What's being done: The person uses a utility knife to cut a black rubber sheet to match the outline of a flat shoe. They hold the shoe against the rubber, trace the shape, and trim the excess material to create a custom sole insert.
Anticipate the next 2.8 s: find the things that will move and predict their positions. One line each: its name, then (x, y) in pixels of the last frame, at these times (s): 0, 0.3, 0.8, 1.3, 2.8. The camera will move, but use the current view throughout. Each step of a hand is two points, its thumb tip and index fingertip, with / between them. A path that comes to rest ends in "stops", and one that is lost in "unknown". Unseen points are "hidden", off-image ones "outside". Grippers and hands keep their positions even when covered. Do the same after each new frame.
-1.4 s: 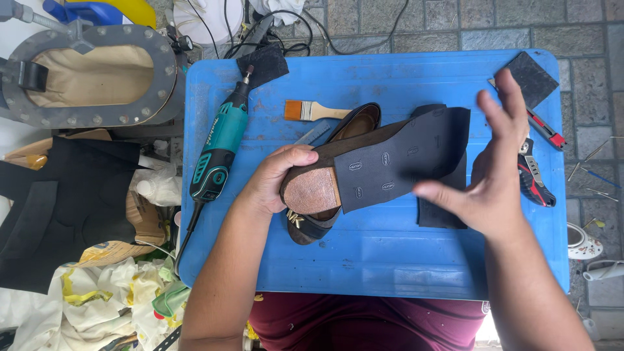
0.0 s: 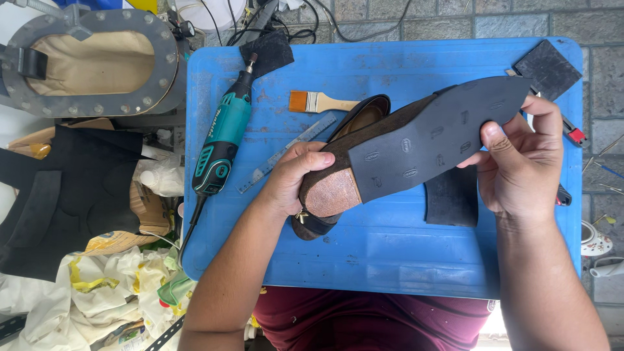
brown suede flat shoe: (390, 141) (389, 142) (387, 146) (383, 143) (286, 83)
black rubber sole cutout: (437, 137) (433, 139) (430, 141) (427, 140) (454, 166)
left hand: (326, 157)/(338, 166) (327, 156)/(338, 167) (325, 156)/(345, 163) (322, 152)/(344, 161) (275, 136)/(261, 129)
right hand: (490, 125)/(511, 106) (487, 125)/(505, 108) (487, 126)/(498, 109) (484, 126)/(494, 107) (475, 129)/(484, 118)

